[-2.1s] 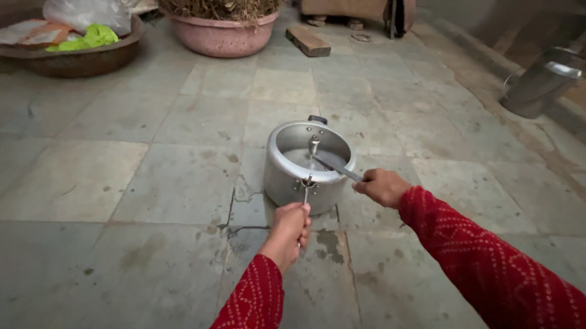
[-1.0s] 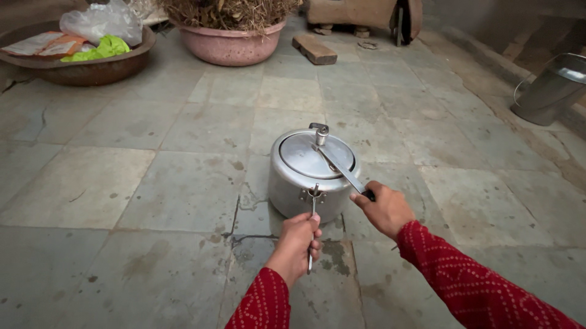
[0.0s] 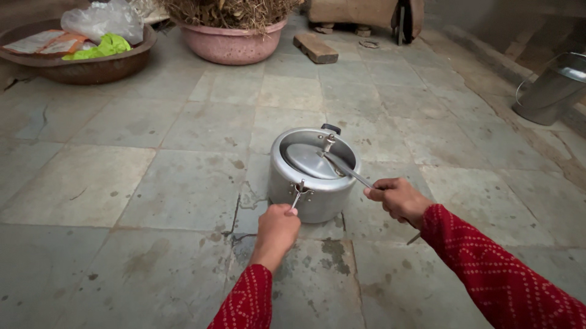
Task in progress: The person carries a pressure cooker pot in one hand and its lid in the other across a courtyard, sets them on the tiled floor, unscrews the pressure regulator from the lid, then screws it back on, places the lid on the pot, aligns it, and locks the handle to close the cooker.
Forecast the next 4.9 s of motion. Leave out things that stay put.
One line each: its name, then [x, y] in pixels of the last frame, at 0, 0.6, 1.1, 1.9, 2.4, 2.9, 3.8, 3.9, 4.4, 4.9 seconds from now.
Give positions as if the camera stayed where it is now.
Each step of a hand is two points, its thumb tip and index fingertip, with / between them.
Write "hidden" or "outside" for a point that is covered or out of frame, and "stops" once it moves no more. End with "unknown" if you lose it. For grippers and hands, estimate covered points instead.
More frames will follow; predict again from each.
pressure cooker lid with black handle: [315, 162] [318, 155] [315, 160] [321, 149] [317, 153] [318, 150] [317, 155] [319, 154] [315, 162] [315, 161]
left hand: [294, 210]/[294, 215] [307, 210]/[308, 222] [316, 221]/[323, 220] [326, 219]/[327, 208] [330, 221]/[325, 209] [341, 217]/[342, 207] [333, 222]/[334, 207] [333, 224]/[332, 206] [329, 215]/[334, 204] [331, 217]/[328, 203]
right hand: [365, 190]/[372, 203] [361, 190]/[371, 195] [351, 197]/[359, 198] [355, 188]/[365, 194] [349, 197]/[357, 197] [338, 196]/[340, 202] [333, 211]/[334, 217] [335, 214]/[336, 217] [333, 221]/[331, 215] [327, 228]/[327, 219]

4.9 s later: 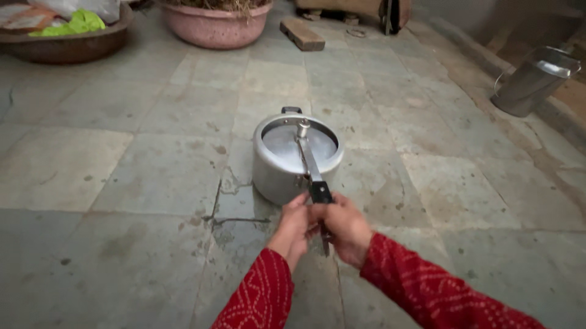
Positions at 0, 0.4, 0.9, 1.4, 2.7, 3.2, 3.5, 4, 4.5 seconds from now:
pressure cooker lid with black handle: [299, 147] [300, 140] [301, 139] [301, 136] [301, 137] [306, 130] [299, 135] [301, 135] [295, 133]
left hand: [315, 204]/[313, 190] [307, 198]/[314, 185] [307, 195]/[306, 182] [309, 201]/[303, 185] [312, 194]/[310, 182] [309, 187]/[305, 177] [309, 194]/[305, 184] [314, 174]/[316, 183] [323, 173]/[314, 176]
right hand: [310, 213]/[310, 204] [309, 204]/[308, 199] [310, 193]/[309, 193] [311, 192]/[312, 187] [315, 175]/[315, 184] [323, 174]/[314, 191] [321, 195]/[309, 192] [316, 206]/[311, 202] [314, 199]/[311, 210]

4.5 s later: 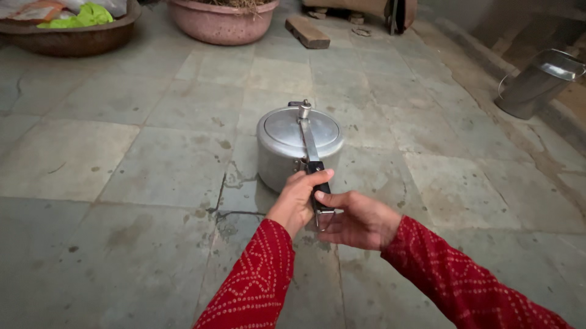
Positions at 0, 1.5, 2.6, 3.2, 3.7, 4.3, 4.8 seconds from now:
pressure cooker lid with black handle: [301, 129] [307, 134] [314, 130] [314, 132] [313, 134] [308, 140] [304, 136]
left hand: [328, 169]/[319, 172] [330, 185]/[335, 199] [326, 236]/[321, 219] [322, 229]/[319, 226] [298, 228]/[303, 221] [231, 186]/[222, 178] [205, 167]/[208, 156]
right hand: [319, 194]/[316, 204] [334, 157]/[317, 198] [338, 151]/[324, 189] [334, 153]/[319, 190] [319, 168]/[298, 200] [348, 186]/[338, 170] [346, 184]/[341, 176]

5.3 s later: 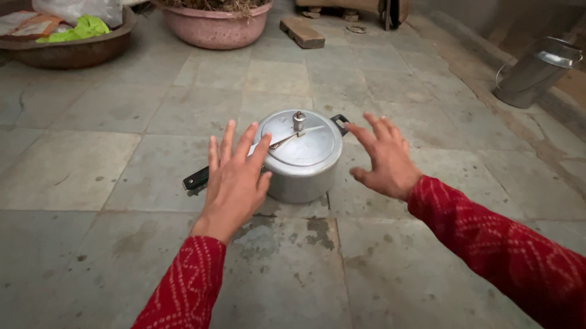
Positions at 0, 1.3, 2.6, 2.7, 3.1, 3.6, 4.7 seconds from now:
left hand: [266, 175]/[266, 138] [263, 175]/[248, 130] [269, 178]/[246, 132] [270, 177]/[247, 131] [272, 179]/[250, 131] [275, 181]/[252, 133] [284, 185]/[257, 134]
right hand: [355, 175]/[349, 127] [381, 166]/[395, 124] [375, 174]/[389, 130] stops

